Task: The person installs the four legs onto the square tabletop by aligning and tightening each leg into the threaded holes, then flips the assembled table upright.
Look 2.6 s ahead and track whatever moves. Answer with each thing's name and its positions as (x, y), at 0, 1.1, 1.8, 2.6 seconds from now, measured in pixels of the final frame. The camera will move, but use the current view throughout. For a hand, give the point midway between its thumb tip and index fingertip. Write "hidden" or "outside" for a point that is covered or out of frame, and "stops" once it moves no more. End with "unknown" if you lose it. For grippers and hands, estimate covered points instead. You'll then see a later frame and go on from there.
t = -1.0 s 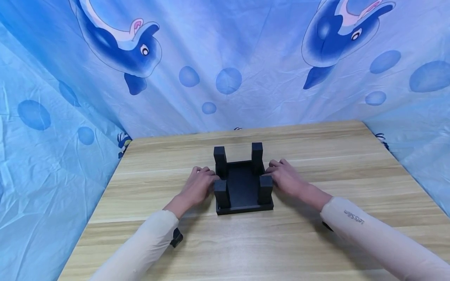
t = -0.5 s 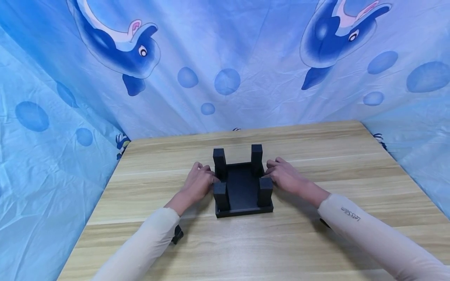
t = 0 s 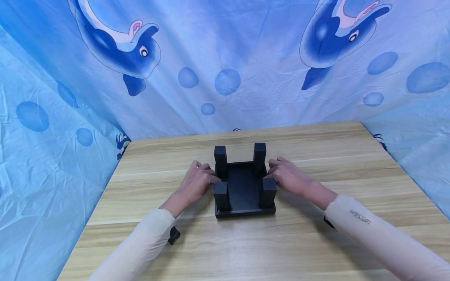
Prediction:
small black square table with four legs: (244, 187) (244, 185) (247, 168) hidden
right hand: (269, 176) (273, 185) (279, 176) unknown

